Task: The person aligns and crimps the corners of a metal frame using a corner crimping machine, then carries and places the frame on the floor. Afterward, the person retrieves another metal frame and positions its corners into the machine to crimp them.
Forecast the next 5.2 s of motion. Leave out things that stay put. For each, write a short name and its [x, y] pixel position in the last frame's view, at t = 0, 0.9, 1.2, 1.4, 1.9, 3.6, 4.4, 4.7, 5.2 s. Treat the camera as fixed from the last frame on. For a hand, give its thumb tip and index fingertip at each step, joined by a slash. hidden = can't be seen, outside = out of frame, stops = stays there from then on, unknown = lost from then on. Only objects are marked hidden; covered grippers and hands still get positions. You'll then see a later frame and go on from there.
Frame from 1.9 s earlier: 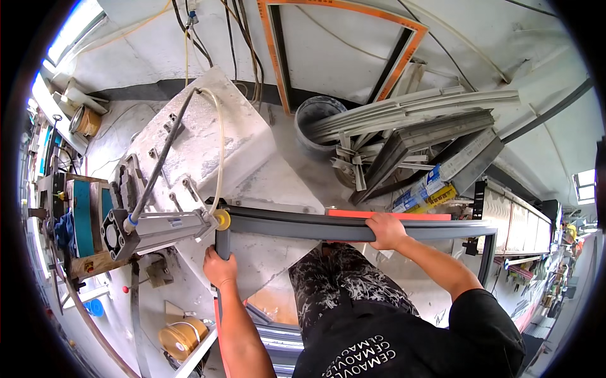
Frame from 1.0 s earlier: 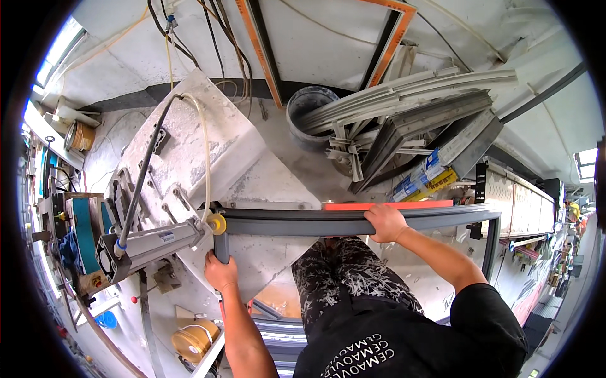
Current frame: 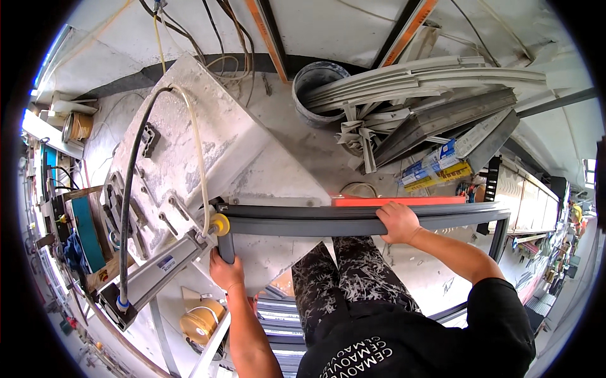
dark gray rectangular metal frame: [352, 223] [348, 220] [347, 220] [348, 219] [345, 214] [382, 239] [420, 275] [409, 279] [394, 282]
left hand: [233, 256]/[215, 249] [234, 254]/[216, 246] [236, 253]/[217, 245] [236, 249]/[219, 243] [247, 274]/[224, 272] [360, 363]/[349, 362] [285, 353]/[267, 342] [272, 348]/[255, 338] [258, 339]/[243, 327]
right hand: [385, 232]/[380, 215] [386, 228]/[381, 212] [385, 226]/[381, 210] [385, 224]/[382, 209] [380, 225]/[379, 208] [436, 277]/[441, 261] [401, 324]/[412, 314] [386, 335]/[400, 325] [372, 334]/[386, 327]

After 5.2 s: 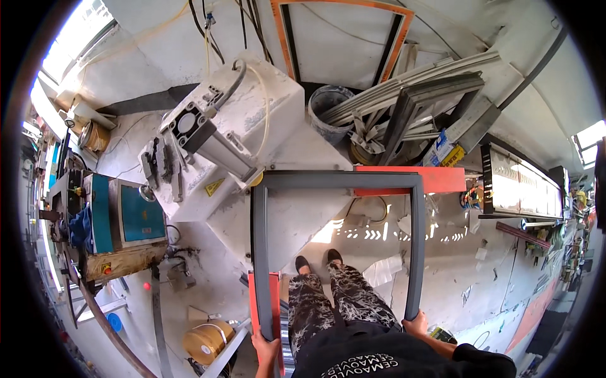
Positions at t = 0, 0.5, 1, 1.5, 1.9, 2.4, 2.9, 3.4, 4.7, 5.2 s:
left hand: [277, 342]/[259, 329] [268, 233]/[243, 220] [259, 220]/[248, 215] [258, 220]/[246, 215] [260, 223]/[246, 217] [260, 221]/[245, 213] [260, 223]/[244, 214] [257, 225]/[243, 217] [261, 221]/[248, 218] [261, 222]/[247, 217]
right hand: [402, 323]/[416, 314] [402, 321]/[413, 315] [418, 246]/[427, 230] [362, 192]/[356, 167] [360, 197]/[358, 174] stops

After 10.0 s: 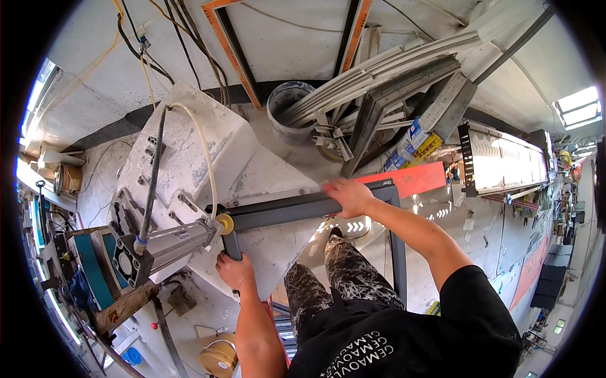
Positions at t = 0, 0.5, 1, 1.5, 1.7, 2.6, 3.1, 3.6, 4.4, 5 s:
dark gray rectangular metal frame: [399, 265] [399, 264] [399, 263] [399, 266] [400, 267] [400, 268] [400, 268] [402, 267] [399, 277] [399, 271]

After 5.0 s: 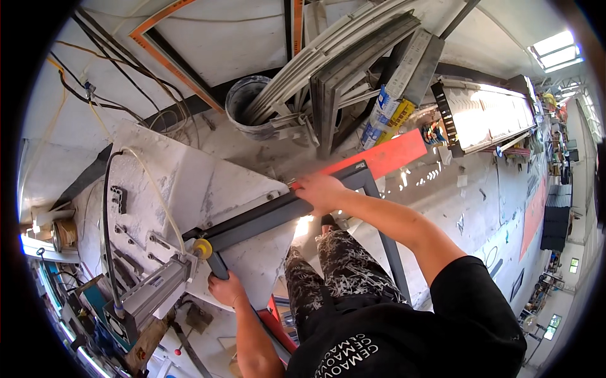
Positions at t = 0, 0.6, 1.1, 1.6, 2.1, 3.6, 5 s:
dark gray rectangular metal frame: [392, 255] [389, 254] [378, 251] [371, 236] [376, 244] [401, 360] [322, 180]
left hand: [226, 273]/[213, 275] [230, 271]/[217, 273] [246, 280]/[219, 281] [271, 317]/[254, 322] [267, 311]/[254, 317] [369, 342]/[370, 336] [332, 325]/[333, 316]
right hand: [312, 212]/[303, 194] [314, 210]/[305, 192] [323, 200]/[312, 183] [319, 200]/[308, 185] [271, 291]/[249, 298] [307, 312]/[298, 315] [421, 151]/[414, 141]

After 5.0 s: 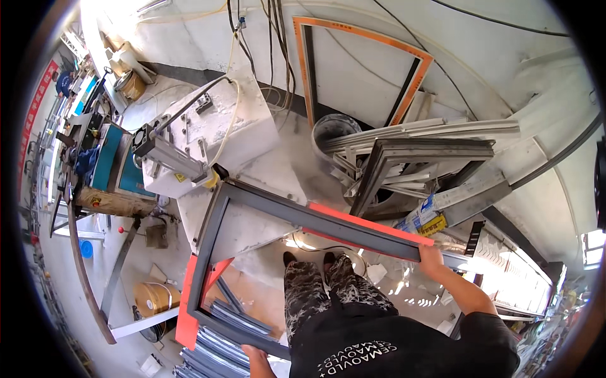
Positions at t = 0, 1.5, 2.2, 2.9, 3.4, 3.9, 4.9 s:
dark gray rectangular metal frame: [331, 227] [345, 239] [340, 242] [329, 232] [335, 231] stops
left hand: [240, 336]/[248, 331] [236, 312]/[246, 312] [230, 308]/[240, 309] [170, 232]/[169, 235] [186, 214]/[188, 223] stops
right hand: [422, 261]/[422, 249] [297, 231]/[297, 206] [292, 232]/[294, 207] [288, 231]/[288, 206] [292, 231]/[294, 206] stops

